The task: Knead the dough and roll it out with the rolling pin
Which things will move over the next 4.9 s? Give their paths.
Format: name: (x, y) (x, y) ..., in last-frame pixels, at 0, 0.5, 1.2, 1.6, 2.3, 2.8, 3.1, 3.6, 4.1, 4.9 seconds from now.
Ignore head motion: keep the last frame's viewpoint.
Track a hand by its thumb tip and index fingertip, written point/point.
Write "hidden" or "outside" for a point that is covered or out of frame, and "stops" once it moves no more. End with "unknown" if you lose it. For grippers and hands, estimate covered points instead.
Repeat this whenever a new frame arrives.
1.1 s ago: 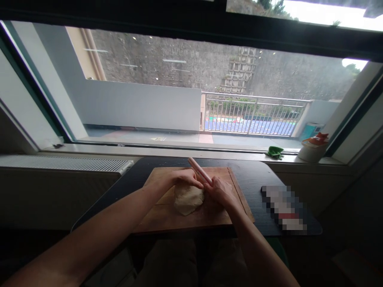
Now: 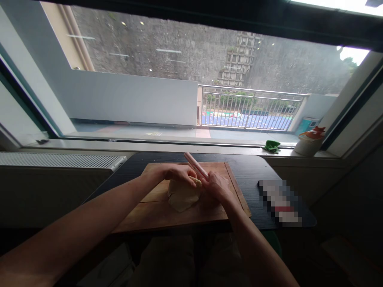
pale flattened dough: (184, 195) (184, 195) (183, 195) (183, 195) (183, 195) (192, 193) (182, 174) (175, 170) (176, 180) (180, 180)
left hand: (197, 189)/(199, 189) (193, 196)/(194, 191) (190, 194)/(186, 190) (192, 193)/(187, 190) (192, 196)/(192, 191) (193, 195)/(199, 192) (187, 178)/(183, 181) (180, 170)/(180, 169) (170, 171)/(180, 174) (177, 173)/(182, 169)
right hand: (199, 178)/(208, 180) (200, 178)/(208, 179) (201, 178)/(208, 179) (201, 179)/(208, 179) (201, 179)/(209, 179) (201, 179)/(208, 180) (205, 180)/(211, 179) (199, 174)/(199, 170) (193, 176)/(190, 173) (188, 174)/(192, 166)

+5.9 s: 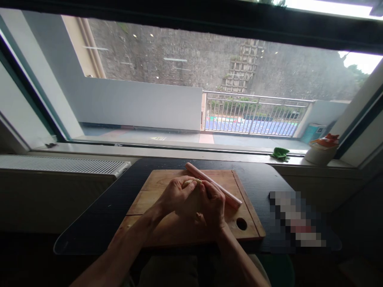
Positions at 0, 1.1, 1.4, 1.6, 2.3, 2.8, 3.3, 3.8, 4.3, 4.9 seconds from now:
pale flattened dough: (190, 200) (186, 205) (186, 205) (186, 205) (183, 208) (182, 209) (182, 202) (183, 207) (182, 206) (182, 199)
left hand: (198, 184)/(201, 182) (186, 192)/(191, 190) (186, 190)/(192, 190) (184, 188)/(189, 185) (179, 187)/(184, 195) (182, 191)/(190, 192) (176, 185)/(180, 181) (183, 191)/(187, 194) (182, 187)/(190, 187) (172, 181)/(182, 181)
right hand: (204, 186)/(199, 184) (198, 191)/(194, 187) (197, 191)/(195, 183) (194, 192)/(196, 177) (190, 195)/(191, 181) (188, 197)/(183, 188) (201, 187)/(196, 185) (194, 192)/(190, 189) (194, 192)/(189, 189) (196, 192)/(193, 185)

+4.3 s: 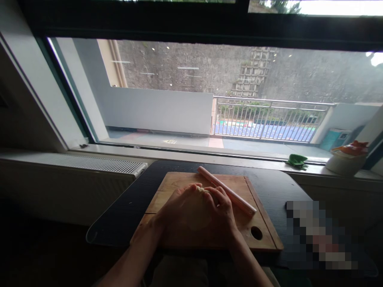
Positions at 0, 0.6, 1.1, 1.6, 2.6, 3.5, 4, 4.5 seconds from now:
pale flattened dough: (197, 207) (197, 200) (201, 208) (202, 209) (199, 215) (199, 210) (200, 199) (201, 204)
left hand: (198, 189)/(205, 189) (188, 182)/(197, 183) (201, 195)/(206, 192) (203, 194)/(207, 192) (204, 194)/(206, 195) (201, 193)/(203, 196) (197, 190)/(199, 183) (197, 190)/(199, 186)
right hand: (209, 195)/(204, 191) (211, 194)/(207, 187) (213, 192)/(208, 191) (211, 191)/(205, 190) (209, 197)/(202, 193) (210, 198)/(204, 188) (209, 196)/(210, 183) (210, 197)/(210, 188)

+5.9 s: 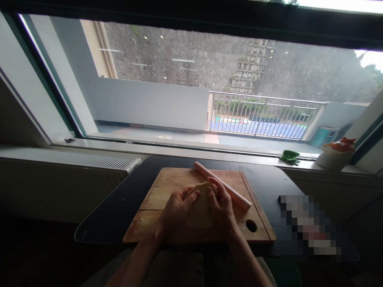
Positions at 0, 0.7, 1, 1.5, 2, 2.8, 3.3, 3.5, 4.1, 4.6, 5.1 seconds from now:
pale flattened dough: (200, 205) (194, 209) (194, 199) (197, 207) (195, 209) (192, 199) (197, 210) (196, 204) (199, 206) (193, 209) (193, 209)
wooden rolling pin: (221, 184) (221, 184) (221, 184) (221, 184) (221, 184) (221, 184) (221, 184) (221, 184) (222, 186) (193, 190) (185, 199)
left hand: (198, 192)/(199, 188) (194, 189)/(198, 187) (190, 184)/(192, 181) (197, 190)/(199, 184) (196, 190)/(196, 185) (186, 182)/(188, 182) (200, 192)/(203, 193) (194, 185)/(195, 186) (209, 197)/(202, 184) (171, 183)/(175, 180) (171, 201)/(172, 199)
right hand: (210, 190)/(209, 180) (197, 200)/(197, 188) (202, 194)/(205, 178) (202, 193)/(202, 183) (202, 193)/(200, 186) (205, 190)/(202, 182) (206, 189)/(201, 191) (213, 186)/(208, 179) (223, 186)/(218, 182) (206, 193)/(203, 195) (198, 184)/(197, 182)

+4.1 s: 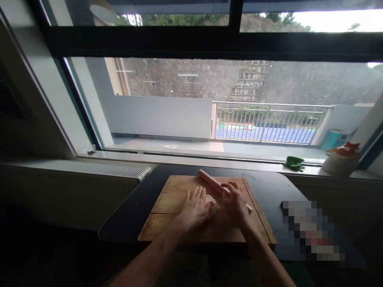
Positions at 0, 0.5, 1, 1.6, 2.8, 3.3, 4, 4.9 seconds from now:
wooden rolling pin: (224, 191) (198, 193) (191, 202) (191, 202) (189, 201) (193, 194) (190, 198) (191, 197)
left hand: (212, 201)/(206, 189) (179, 188)/(182, 185) (179, 204)/(180, 202) (181, 201)/(181, 195) (189, 195)/(188, 186) (195, 186)/(195, 182) (193, 190)/(194, 183) (195, 187)/(196, 181)
right hand: (225, 190)/(220, 186) (210, 197)/(207, 198) (203, 189)/(202, 187) (202, 192)/(202, 189) (204, 192)/(206, 192) (207, 181)/(208, 179) (207, 183)/(208, 181) (207, 185)/(207, 184)

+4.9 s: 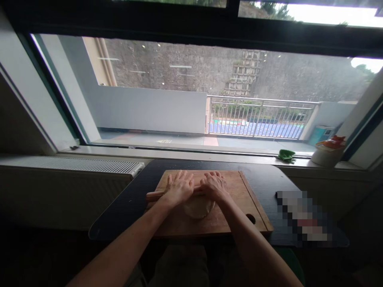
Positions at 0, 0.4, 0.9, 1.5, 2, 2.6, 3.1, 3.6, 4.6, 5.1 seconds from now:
wooden rolling pin: (188, 192) (188, 187) (189, 185) (190, 186) (193, 190) (193, 189) (195, 188) (195, 185) (192, 190) (194, 185)
left hand: (192, 182)/(192, 175) (191, 176)/(190, 170) (194, 171)/(191, 166) (197, 174)/(193, 168) (198, 184)/(198, 175) (198, 181)/(198, 174) (201, 177)/(199, 171) (205, 172)/(201, 168) (196, 182)/(197, 175) (203, 176)/(199, 171)
right hand: (204, 179)/(204, 178) (203, 175)/(204, 175) (204, 172)/(205, 174) (205, 177)/(206, 182) (208, 186)/(208, 191) (209, 182)/(206, 172) (210, 180)/(209, 169) (213, 173)/(212, 166) (210, 188)/(206, 176) (210, 182)/(207, 173)

